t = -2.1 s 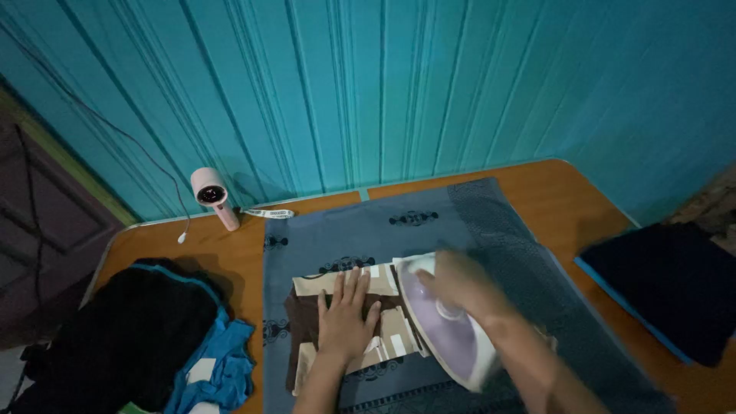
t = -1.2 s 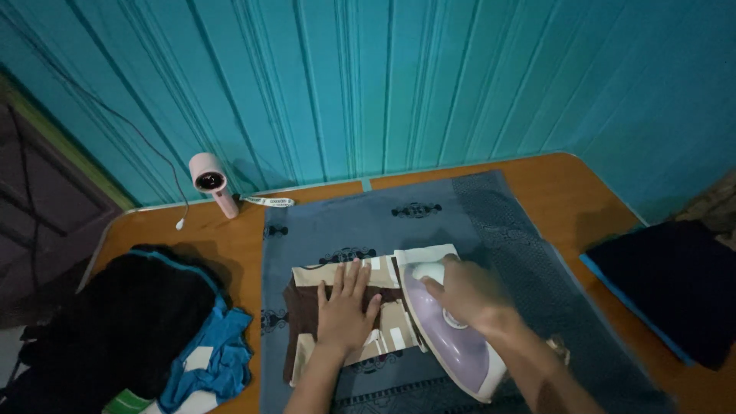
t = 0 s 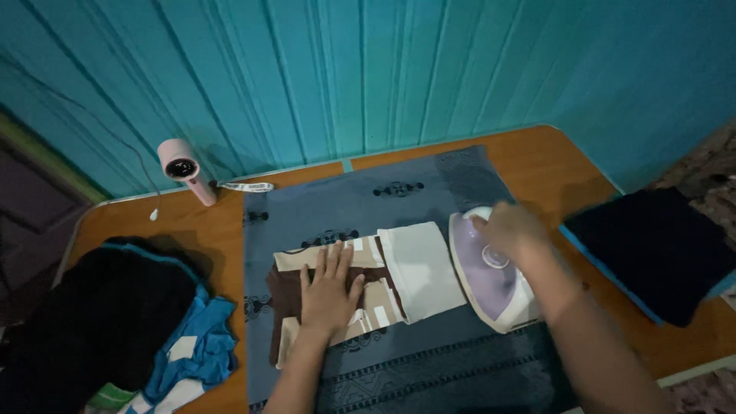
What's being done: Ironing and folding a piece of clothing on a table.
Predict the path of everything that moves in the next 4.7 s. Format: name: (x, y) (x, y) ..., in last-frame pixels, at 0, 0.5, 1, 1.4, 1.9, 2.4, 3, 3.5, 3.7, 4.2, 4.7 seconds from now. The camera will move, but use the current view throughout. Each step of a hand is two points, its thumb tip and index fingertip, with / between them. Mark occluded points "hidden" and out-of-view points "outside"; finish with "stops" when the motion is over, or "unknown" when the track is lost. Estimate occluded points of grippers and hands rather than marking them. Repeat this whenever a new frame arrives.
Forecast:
purple and white iron: (492, 268) (550, 182) (542, 193) (545, 199) (551, 202) stops
beige, brown and white shirt: (363, 287) (363, 287) (363, 287) (363, 287) (363, 287) (363, 287) (377, 281) (374, 280) (354, 292) (313, 301) (311, 307)
left hand: (363, 277)/(350, 247) (360, 276)/(346, 244) (359, 276)/(346, 244) (361, 276)/(348, 246) (370, 270)/(355, 249) (407, 265)/(395, 242) (427, 225)/(430, 220) (414, 214)/(426, 198) (373, 211)/(381, 207) (259, 257)/(276, 257) (270, 280)/(256, 268)
right hand: (471, 220)/(498, 236) (570, 162)/(591, 167) (565, 206)/(582, 197) (561, 215)/(576, 214) (464, 245)/(469, 224) (439, 257)/(450, 237) (460, 292)/(480, 298) (457, 286)/(467, 286) (403, 302)/(407, 293) (281, 363)/(277, 358) (340, 363)/(336, 336)

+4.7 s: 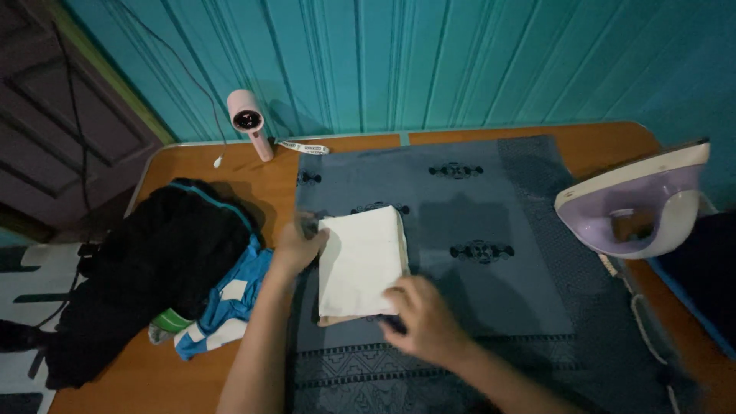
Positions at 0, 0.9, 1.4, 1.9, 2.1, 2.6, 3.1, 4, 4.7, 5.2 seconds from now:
beige, brown and white shirt: (362, 265) (365, 260) (390, 219) (431, 216) (433, 216) (432, 219) stops
left hand: (323, 233)/(311, 220) (348, 291)/(314, 296) (348, 202)/(328, 193) (390, 220)/(381, 228) (392, 229)/(386, 242) (392, 229)/(385, 243) (389, 228)/(382, 238) (431, 240)/(423, 212) (415, 219)/(407, 195) (382, 219)/(374, 205)
right hand: (384, 321)/(384, 296) (374, 217)/(382, 202) (420, 213)/(441, 211) (486, 227)/(487, 229) (476, 237)/(480, 242) (477, 234)/(481, 249) (481, 227)/(488, 240) (441, 238)/(447, 209) (425, 218)/(435, 193) (492, 217)/(503, 197)

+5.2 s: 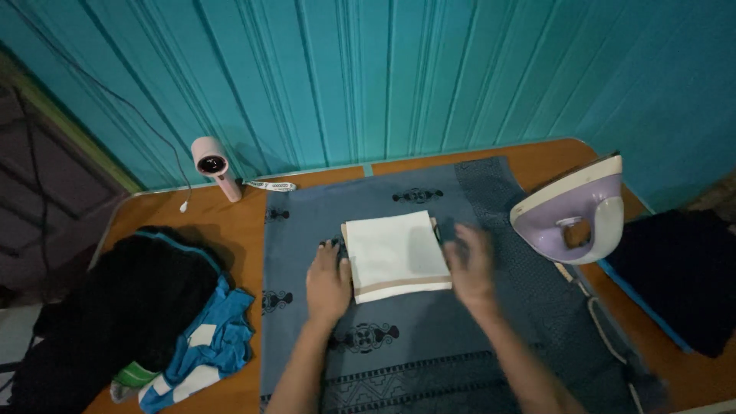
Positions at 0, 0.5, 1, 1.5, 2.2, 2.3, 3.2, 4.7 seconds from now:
purple and white iron: (574, 214) (572, 215) (503, 211) (417, 252) (413, 252) (414, 252) (442, 227) (404, 247)
left hand: (345, 259)/(337, 246) (347, 273)/(342, 280) (354, 282)/(346, 288) (355, 287)/(350, 291) (355, 290)/(350, 293) (354, 290)/(351, 293) (360, 299)/(350, 299) (361, 301)/(351, 300)
right hand: (449, 247)/(457, 227) (567, 246)/(589, 240) (507, 187)/(538, 190) (383, 232)/(416, 222) (383, 242)/(408, 225) (383, 237)/(411, 222) (416, 208)/(450, 196) (374, 227)/(402, 214)

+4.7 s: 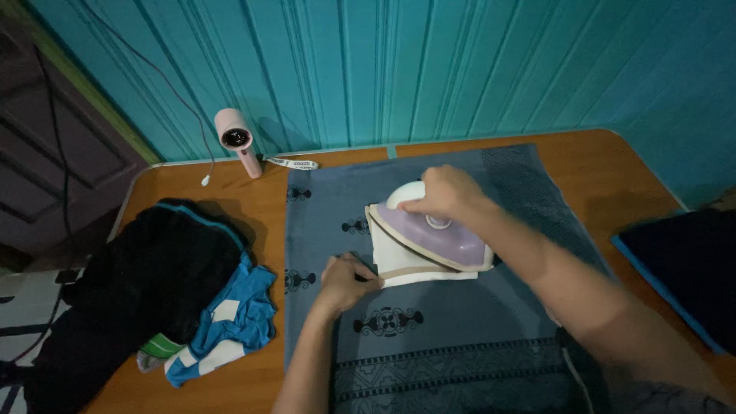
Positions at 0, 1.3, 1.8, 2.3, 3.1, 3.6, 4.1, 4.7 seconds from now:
purple and white iron: (432, 230) (496, 224) (450, 203) (438, 240) (432, 238) (430, 240) (430, 237) (433, 233)
left hand: (385, 283)/(374, 281) (381, 284)/(374, 283) (380, 283)/(371, 281) (343, 254)/(336, 244) (342, 251)/(329, 230) stops
right hand: (403, 208)/(432, 196) (465, 197)/(500, 187) (426, 185)/(458, 171) (421, 242)/(437, 218) (410, 236)/(428, 219) (407, 237)/(424, 218) (408, 229)/(424, 214) (405, 223)/(426, 205)

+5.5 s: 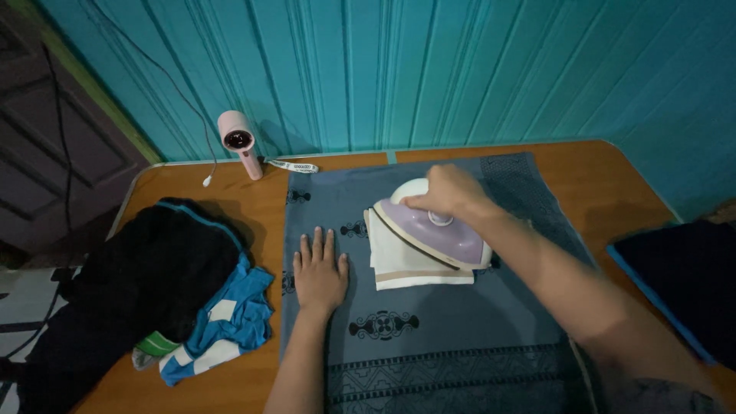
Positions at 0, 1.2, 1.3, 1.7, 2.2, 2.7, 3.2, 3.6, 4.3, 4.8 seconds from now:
purple and white iron: (435, 229) (440, 226) (441, 227) (452, 229) (470, 224) (431, 249) (425, 243) (423, 243) (429, 238) (454, 235)
right hand: (407, 205)/(435, 197) (411, 202)/(440, 194) (414, 205)/(440, 194) (424, 208)/(448, 195) (441, 206)/(471, 194) (410, 249)/(424, 226) (399, 238)/(419, 219) (400, 239)/(415, 221) (401, 225)/(422, 210) (428, 213)/(457, 203)

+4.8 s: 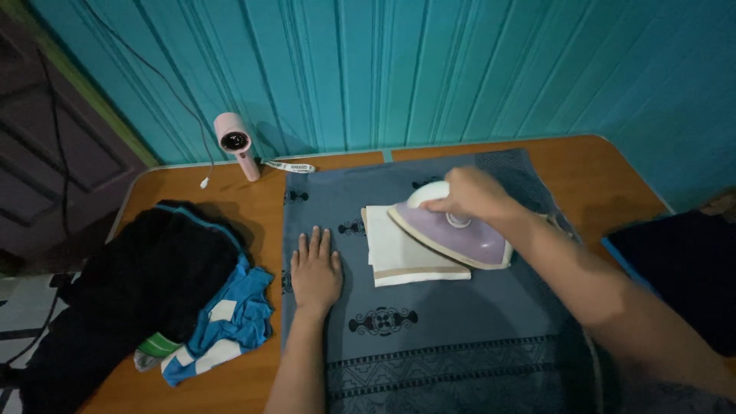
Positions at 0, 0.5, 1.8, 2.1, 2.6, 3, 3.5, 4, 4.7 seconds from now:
purple and white iron: (452, 230) (473, 230) (577, 187) (577, 192) (579, 190) (574, 190) (579, 197) stops
left hand: (334, 254)/(327, 231) (335, 256)/(326, 233) (334, 253)/(325, 230) (344, 257)/(334, 245) (367, 262)/(357, 260) (365, 264)/(355, 261) (372, 260)/(359, 253) (362, 258)/(355, 249) (358, 248)/(356, 245)
right hand: (426, 209)/(454, 199) (448, 200)/(481, 197) (588, 195)/(599, 207) (582, 203)/(580, 217) (569, 212)/(625, 207) (584, 213)/(627, 209) (391, 299)/(399, 239) (378, 297)/(380, 247) (392, 258)/(390, 241)

